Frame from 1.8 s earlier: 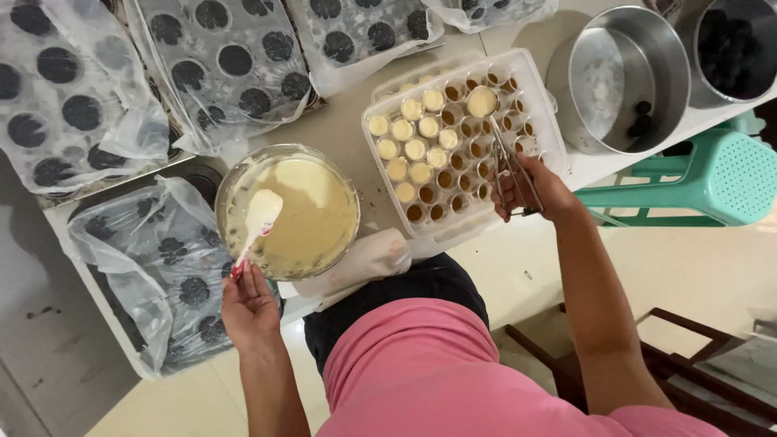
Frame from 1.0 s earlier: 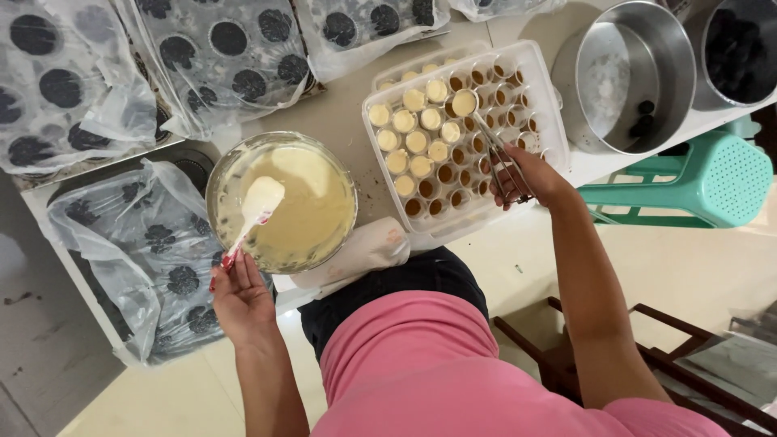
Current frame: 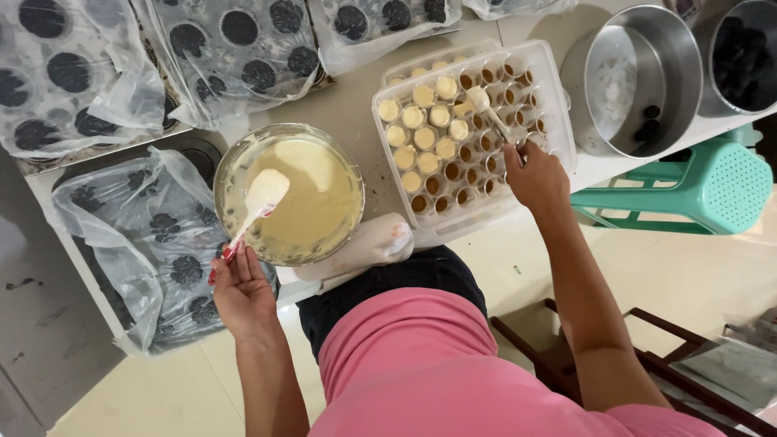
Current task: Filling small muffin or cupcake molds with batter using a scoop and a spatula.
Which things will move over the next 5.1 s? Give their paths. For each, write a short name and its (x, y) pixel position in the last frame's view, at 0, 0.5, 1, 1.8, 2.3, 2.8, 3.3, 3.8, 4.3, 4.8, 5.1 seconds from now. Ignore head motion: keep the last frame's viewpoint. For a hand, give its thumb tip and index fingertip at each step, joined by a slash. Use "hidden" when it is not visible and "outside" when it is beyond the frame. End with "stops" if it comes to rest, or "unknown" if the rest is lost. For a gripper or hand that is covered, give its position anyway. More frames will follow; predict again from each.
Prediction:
red-handled spatula: (249, 222) (248, 222) (249, 223) (250, 226) (245, 248) (240, 227) (255, 232) (282, 227) (289, 215) (297, 225) (293, 222)
metal cookie scoop: (501, 127) (499, 127) (501, 124) (498, 128) (349, 188) (337, 213) (362, 206) (376, 209) (365, 232) (377, 214) (373, 228)
left hand: (211, 265)/(224, 256) (210, 266)/(223, 257) (210, 268)/(224, 258) (212, 269)/(222, 262) (213, 276)/(205, 277) (231, 246)/(219, 237) (246, 248)/(244, 244) (283, 263)/(286, 259) (294, 256)/(289, 250) (303, 263)/(293, 260) (291, 262)/(285, 258)
right hand: (508, 146)/(519, 155) (502, 144)/(513, 167) (505, 140)/(510, 170) (511, 136)/(497, 169) (366, 186)/(362, 233) (355, 209)/(352, 249) (380, 204)/(373, 243) (391, 204)/(386, 247) (375, 221)/(380, 265) (386, 214)/(412, 256) (381, 218)/(399, 258)

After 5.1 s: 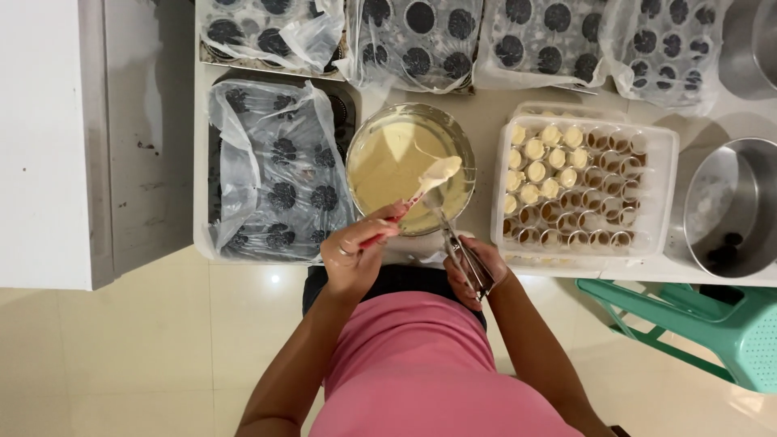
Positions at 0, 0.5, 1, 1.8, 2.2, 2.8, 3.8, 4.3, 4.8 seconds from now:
red-handled spatula: (413, 200) (382, 209) (388, 217) (388, 218) (400, 200) (402, 201) (380, 198) (365, 182) (365, 192)
metal cookie scoop: (453, 242) (457, 167) (419, 160) (426, 188) (451, 201) (448, 211) (444, 222) (440, 233) (439, 233)
left hand: (389, 233)/(393, 227) (375, 226)/(382, 220) (386, 245)/(393, 235) (387, 245)/(388, 238) (393, 225)/(401, 213) (397, 229)/(402, 219) (364, 214)/(359, 206) (322, 194)/(320, 188) (322, 205)/(321, 200)
right hand: (463, 236)/(464, 279) (474, 179)/(485, 210) (421, 166)/(441, 184) (446, 178)/(441, 205) (473, 210)/(469, 237) (472, 217)/(448, 228) (467, 226)/(432, 240) (463, 233)/(431, 250) (462, 233)/(429, 246)

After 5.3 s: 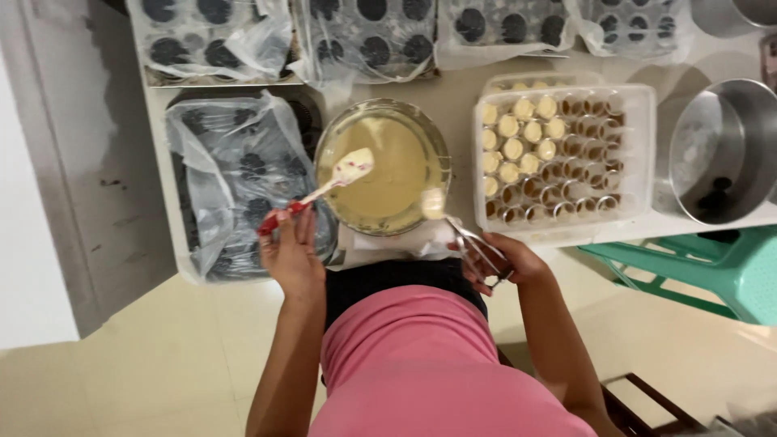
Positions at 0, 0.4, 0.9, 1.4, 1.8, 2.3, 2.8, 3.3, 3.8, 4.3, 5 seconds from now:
red-handled spatula: (317, 193) (313, 196) (320, 189) (322, 206) (326, 202) (325, 204) (326, 207) (323, 210) (324, 208) (323, 203) (327, 201)
metal cookie scoop: (464, 235) (608, 237) (611, 160) (594, 152) (595, 159) (600, 165) (600, 164) (598, 164) (589, 167) (592, 163) (599, 165)
right hand: (484, 233)/(449, 249) (633, 249)/(576, 246) (618, 176)/(597, 190) (601, 172)/(597, 187) (600, 183)/(602, 194) (603, 187)/(608, 194) (601, 188)/(612, 186) (601, 189)/(610, 188) (595, 190)/(603, 192) (596, 186)/(598, 196) (603, 185)/(588, 196)

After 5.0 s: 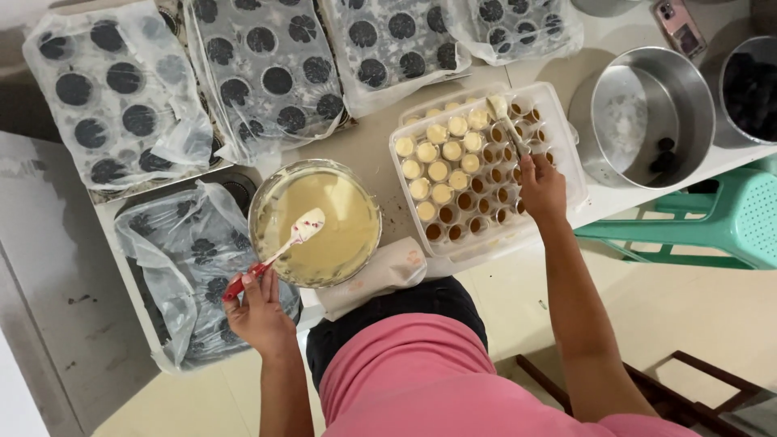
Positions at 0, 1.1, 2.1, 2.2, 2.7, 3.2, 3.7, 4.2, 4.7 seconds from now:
red-handled spatula: (277, 254) (271, 254) (269, 257) (267, 259) (263, 264) (267, 258) (284, 253) (262, 251) (305, 267)
metal cookie scoop: (516, 138) (502, 139) (509, 132) (509, 140) (376, 210) (340, 236) (351, 238) (353, 257) (323, 208)
left hand: (244, 279)/(242, 278) (240, 278)/(237, 273) (238, 281)/(234, 278) (236, 282)/(232, 279) (236, 288)/(232, 283) (253, 278)/(246, 272) (276, 268)/(270, 262) (249, 271)/(242, 265) (309, 291)/(317, 277)
right hand: (525, 155)/(520, 168) (512, 158)/(524, 164) (517, 150)/(516, 163) (523, 148)/(507, 165) (397, 209)/(384, 249) (359, 234)/(353, 263) (373, 236)/(363, 266) (376, 252)/(373, 278) (322, 202)/(360, 219)

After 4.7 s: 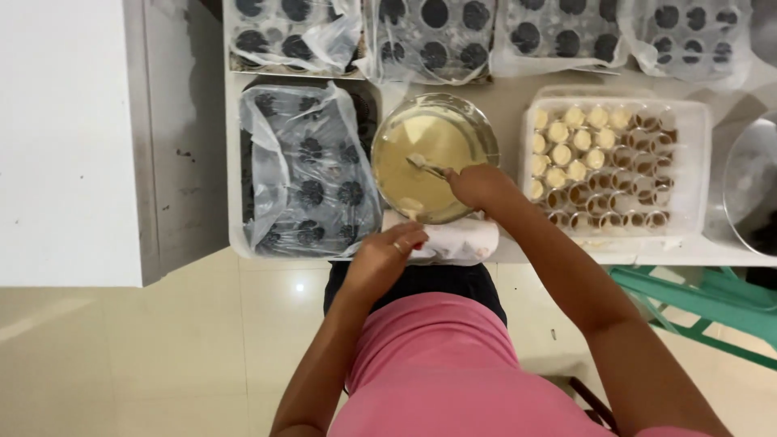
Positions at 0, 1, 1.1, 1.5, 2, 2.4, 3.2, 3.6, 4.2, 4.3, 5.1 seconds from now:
red-handled spatula: (414, 221) (413, 202) (418, 196) (418, 189) (399, 184) (378, 183) (373, 189) (379, 190) (364, 183) stops
metal cookie scoop: (439, 172) (472, 186) (468, 190) (477, 205) (469, 211) (465, 222) (471, 219) (472, 223) (557, 268) (565, 271) (558, 262)
left hand: (408, 245)/(421, 235) (410, 229)/(410, 222) (413, 219)/(413, 209) (412, 207)/(417, 199) (387, 197)/(385, 188) (348, 190)/(345, 183) (333, 201)/(330, 197) (335, 201)/(334, 198) (319, 198)/(322, 195) stops
right hand: (444, 166)/(468, 198) (494, 179)/(479, 219) (491, 188)/(473, 224) (498, 205)/(475, 234) (494, 211)/(471, 242) (489, 218)/(471, 251) (493, 217)/(473, 250) (492, 219)/(470, 251) (578, 277)/(540, 294) (586, 282)/(548, 295) (567, 283)/(567, 286)

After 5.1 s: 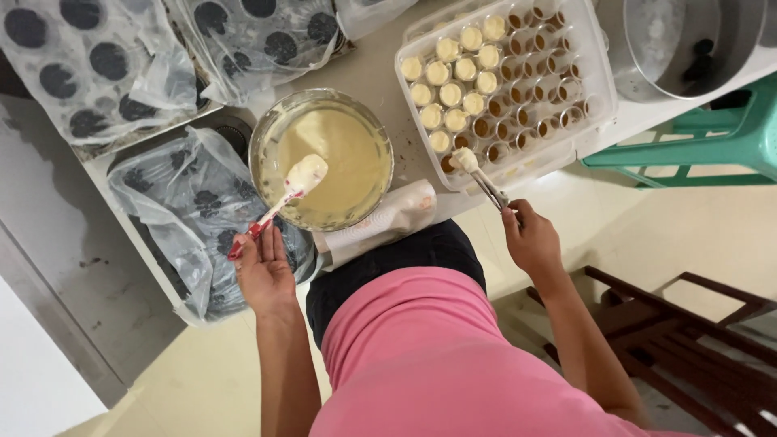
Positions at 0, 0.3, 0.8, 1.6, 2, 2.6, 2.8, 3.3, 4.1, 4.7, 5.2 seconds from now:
red-handled spatula: (279, 205) (284, 205) (284, 205) (283, 206) (283, 207) (295, 222) (289, 227) (251, 225) (328, 233) (314, 214) (321, 207)
metal cookie scoop: (490, 192) (489, 193) (490, 192) (495, 191) (501, 200) (421, 202) (367, 204) (371, 206) (334, 180) (374, 180) (386, 189)
left hand: (240, 242)/(242, 236) (244, 240)/(248, 236) (245, 241)/(249, 237) (243, 241)/(248, 237) (244, 241)/(248, 237) (262, 245)/(255, 242) (282, 243)/(277, 239) (247, 241)/(238, 235) (342, 256)/(344, 242) (327, 228)/(317, 222) (332, 223)/(326, 213)
right hand: (505, 209)/(510, 209) (505, 212)/(509, 211) (504, 211)/(510, 212) (510, 209)/(511, 214) (518, 207)/(499, 223) (440, 201)/(424, 241) (387, 198)/(372, 238) (393, 204)/(387, 234) (324, 171)/(354, 189) (394, 176)/(400, 208) (405, 183)/(405, 217)

